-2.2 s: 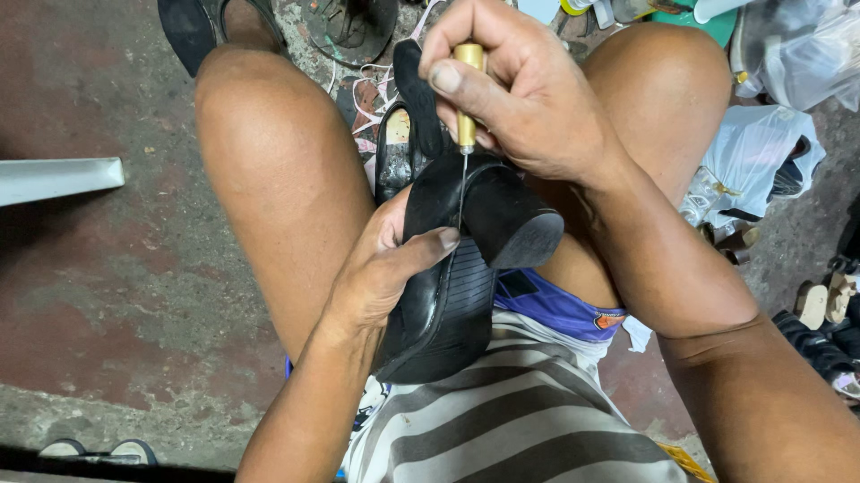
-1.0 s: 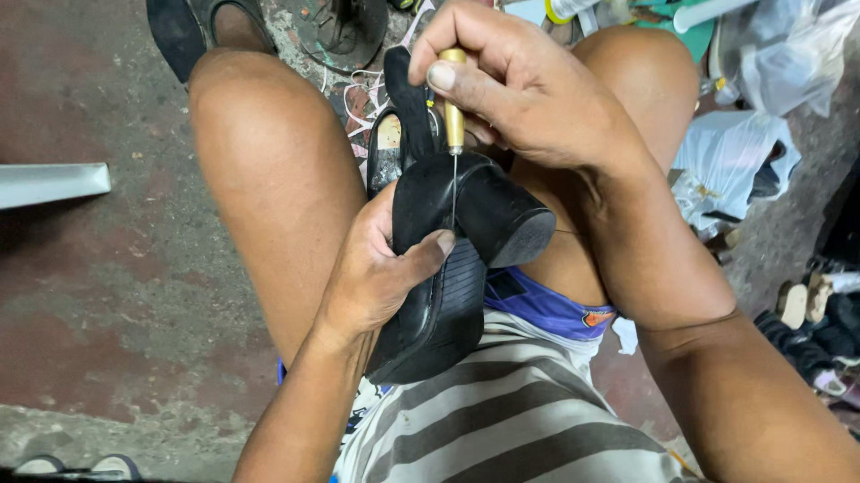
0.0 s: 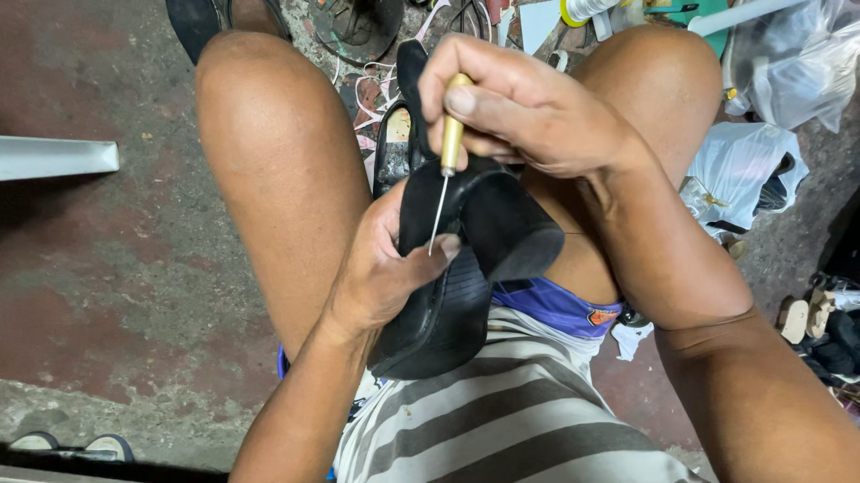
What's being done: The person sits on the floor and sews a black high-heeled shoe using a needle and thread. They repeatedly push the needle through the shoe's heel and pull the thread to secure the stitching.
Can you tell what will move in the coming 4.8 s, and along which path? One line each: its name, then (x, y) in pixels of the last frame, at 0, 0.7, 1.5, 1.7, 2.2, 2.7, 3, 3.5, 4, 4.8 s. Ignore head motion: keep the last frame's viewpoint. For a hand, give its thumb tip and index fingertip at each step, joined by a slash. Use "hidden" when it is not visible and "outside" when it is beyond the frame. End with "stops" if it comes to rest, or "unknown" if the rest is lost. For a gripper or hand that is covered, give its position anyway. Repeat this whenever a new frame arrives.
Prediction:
black high-heeled shoe: (453, 266) (429, 241) (454, 211) (449, 208) (452, 202) (452, 202) (453, 195) (471, 175) (480, 163) (499, 148)
wooden-handled sewing awl: (450, 150) (612, 137) (582, 215) (577, 228) (605, 218) (783, 143) (564, 168) (574, 163) (585, 158) (603, 176)
black thread: hidden hidden hidden (528, 222) (537, 222) (574, 140) (575, 149) (540, 180) stops
left hand: (459, 247)/(461, 182) (420, 229)/(417, 167) (413, 225)/(419, 208) (421, 218)/(423, 192) (349, 215)/(322, 188) (370, 191)/(349, 138) (403, 192)/(388, 179) (399, 170)/(394, 155) (422, 152)/(410, 155) (432, 137)/(395, 169)
right hand: (448, 86)/(436, 108) (608, 160)/(598, 118) (539, 227)/(560, 187) (565, 233)/(572, 219) (585, 218)/(606, 206) (756, 157)/(756, 139) (539, 202)/(571, 161) (568, 180)/(592, 150) (569, 191)/(586, 148) (585, 189)/(599, 170)

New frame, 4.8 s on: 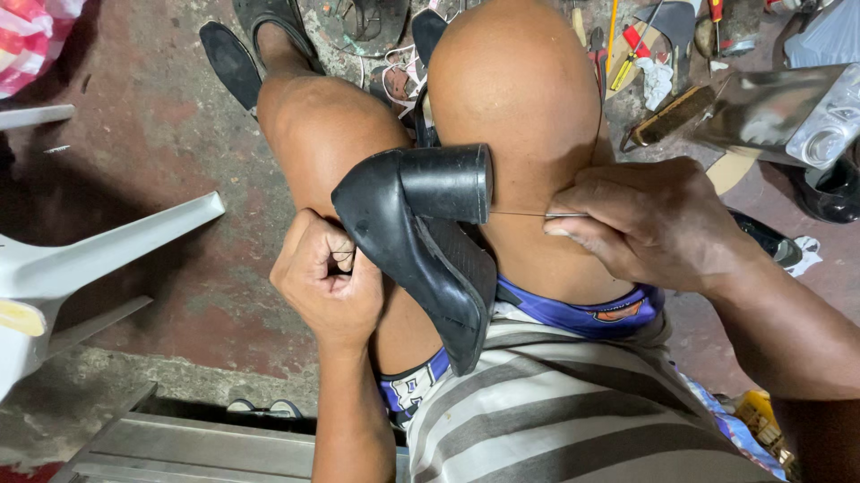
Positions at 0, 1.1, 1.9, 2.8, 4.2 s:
black high-heeled shoe: (417, 241) (437, 241) (432, 283) (426, 294) (400, 254)
wooden-handled sewing awl: (571, 215) (628, 214) hidden (521, 270) hidden
black thread: (517, 213) (529, 220) (551, 180) stops
left hand: (372, 223)/(343, 263) (268, 252)/(246, 234) (408, 285)/(398, 245) (415, 291)/(401, 255) (436, 273)/(405, 248)
right hand: (554, 230)/(563, 211) (631, 176)/(612, 205) (662, 231)/(625, 209) (504, 276)/(513, 262) (500, 272)/(498, 257)

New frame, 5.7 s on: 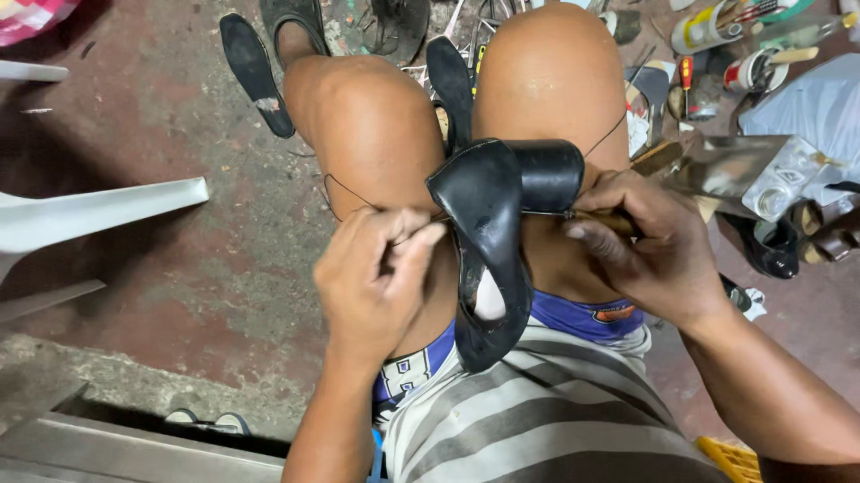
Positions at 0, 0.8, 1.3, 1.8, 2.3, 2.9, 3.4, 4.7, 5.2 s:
black high-heeled shoe: (492, 235) (469, 227) (467, 224) (465, 225) (463, 217) (461, 219) (473, 212) (472, 223) (467, 225)
wooden-handled sewing awl: (585, 215) (567, 220) (564, 220) (561, 221) (555, 220) (555, 222) (555, 213) (548, 213) (542, 213)
black thread: (605, 137) (595, 139) (602, 132) (599, 137) (601, 133) (596, 133) (607, 129) (366, 165) (379, 208)
left hand: (434, 232)/(414, 221) (430, 208)/(443, 177) (453, 221)/(450, 203) (444, 217)/(443, 203) (443, 201)/(438, 182) (452, 217)/(444, 206) (454, 200)/(443, 212) (276, 185)/(259, 173) (331, 231)/(333, 232)
right hand: (567, 229)/(582, 212) (546, 237)/(566, 216) (544, 237)/(561, 214) (543, 237)/(561, 219) (538, 233)/(561, 227) (560, 233)/(554, 225) (557, 222)/(571, 222) (553, 226)/(572, 206) (549, 227)/(569, 206)

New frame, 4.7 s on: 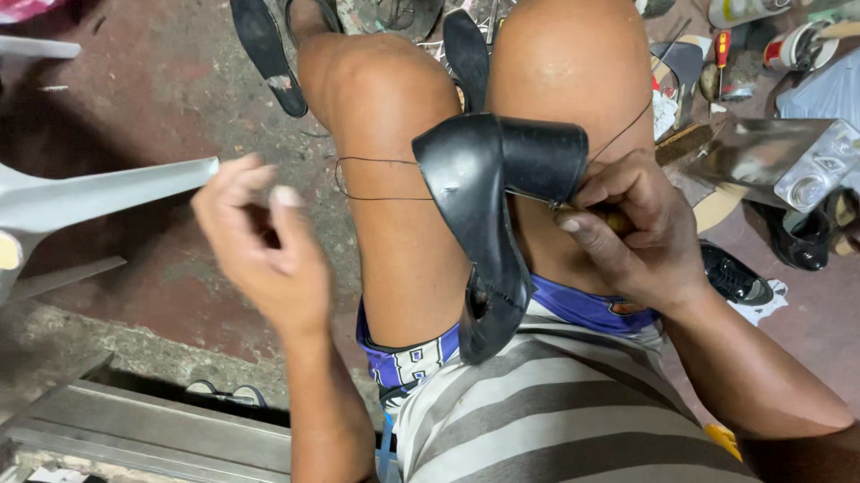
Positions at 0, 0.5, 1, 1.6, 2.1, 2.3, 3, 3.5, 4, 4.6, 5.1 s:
black high-heeled shoe: (486, 217) (481, 219) (475, 211) (477, 209) (474, 210) (476, 211) (473, 216) (471, 202) (473, 204) (474, 212) (471, 212)
wooden-handled sewing awl: (567, 209) (561, 208) (561, 213) (561, 212) (557, 215) (557, 217) (566, 218) (546, 210) (544, 203) (536, 207) (541, 209)
black thread: (376, 161) (391, 206) (617, 135) (623, 129) (619, 134) (617, 138) (614, 146) (617, 137) (618, 130) (409, 219) (613, 134)
left hand: (284, 180)/(266, 167) (340, 228)/(342, 228) (417, 174)/(440, 160) (448, 189)/(458, 164) (455, 196)/(463, 161) (463, 193)/(471, 165) (465, 217)/(453, 191) (463, 199)/(457, 184) (409, 184)/(380, 172) (374, 212)/(367, 210) (413, 171)/(434, 168)
right hand: (572, 224)/(593, 202) (567, 223)/(590, 202) (543, 224)/(568, 207) (544, 228)/(569, 205) (533, 231)/(568, 203) (537, 230)/(570, 203) (566, 236)/(585, 216) (549, 217)/(560, 237) (552, 221)/(544, 234) (550, 229)/(538, 231) (548, 215)/(532, 219)

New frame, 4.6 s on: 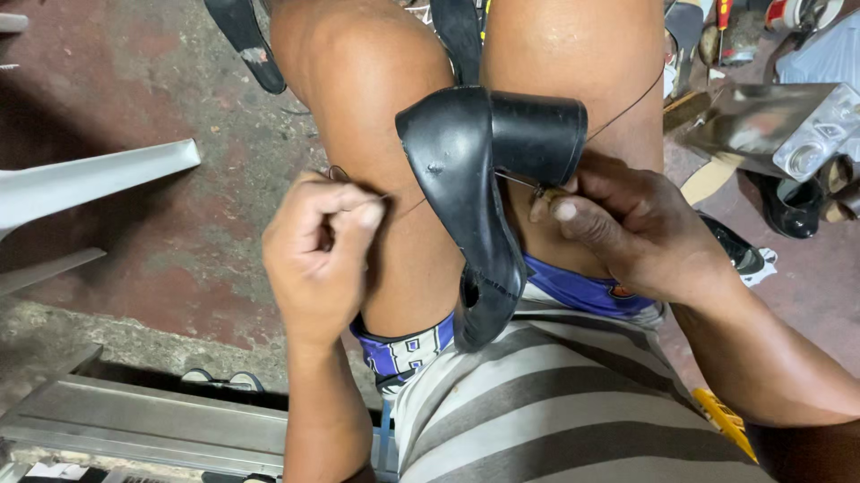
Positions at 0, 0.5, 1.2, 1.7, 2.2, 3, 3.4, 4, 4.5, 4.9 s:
black high-heeled shoe: (476, 199) (463, 203) (458, 202) (457, 206) (458, 196) (454, 194) (444, 194) (458, 190) (464, 179) (471, 170)
wooden-handled sewing awl: (544, 192) (549, 194) (549, 196) (545, 199) (550, 188) (564, 192) (581, 217) (637, 228) (632, 237) (611, 210)
black thread: (406, 209) (630, 109) (632, 110) (624, 106) (637, 99) (633, 101) (606, 116) (595, 122) (556, 193) (639, 103)
left hand: (367, 203)/(359, 201) (409, 157)/(431, 152) (458, 177)/(462, 140) (439, 183)/(435, 195) (527, 208)/(474, 188) (502, 181)/(475, 193) (490, 179)/(461, 182) (505, 212)/(431, 186) (557, 204)/(555, 185) (525, 195)/(530, 182)
right hand: (560, 216)/(546, 218) (558, 201)/(539, 204) (553, 205)/(546, 207) (555, 204)/(551, 212) (565, 202)/(556, 198) (578, 225)/(580, 193) (594, 210)/(583, 250) (653, 247)/(639, 237) (656, 256)/(639, 244) (637, 217)/(610, 200)

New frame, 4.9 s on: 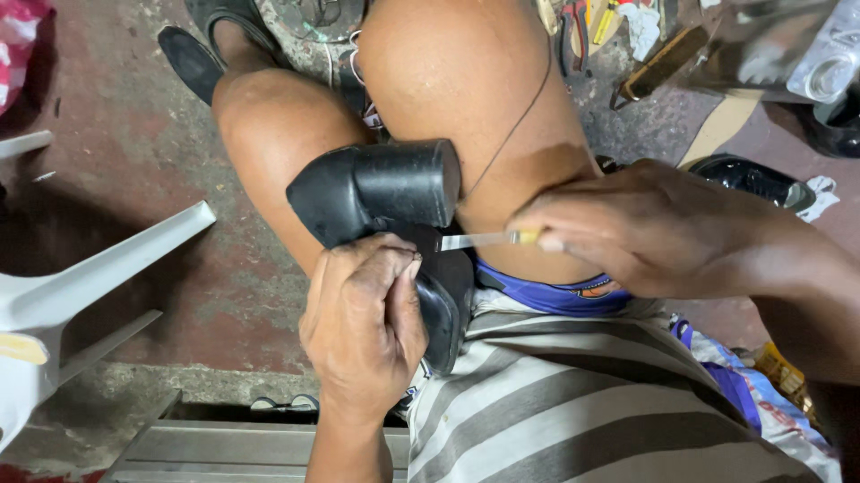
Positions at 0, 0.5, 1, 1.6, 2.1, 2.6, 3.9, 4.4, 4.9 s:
black high-heeled shoe: (384, 221) (381, 226) (382, 232) (382, 232) (382, 232) (382, 232) (373, 244) (381, 242) (381, 234)
wooden-handled sewing awl: (524, 237) (484, 261) (541, 186) (515, 337) (453, 289) (530, 232) (650, 186) (600, 197) (565, 205)
black thread: (511, 134) (500, 143) (497, 191) (541, 183) (383, 285) (443, 204) (492, 232) (509, 224) (475, 185)
left hand: (411, 256)/(397, 252) (397, 260)/(385, 255) (372, 296)/(350, 278) (403, 268)/(385, 224) (426, 282)/(300, 209) (404, 305)/(281, 233) (383, 298)/(327, 242) (395, 291)/(343, 237) (395, 283)/(342, 227)
right hand: (548, 242)/(524, 225) (515, 252)/(482, 253) (497, 197)/(503, 175) (506, 378)/(513, 362) (424, 310)/(405, 267) (505, 173)/(515, 175) (616, 220)/(603, 245) outside (535, 216)/(533, 162)

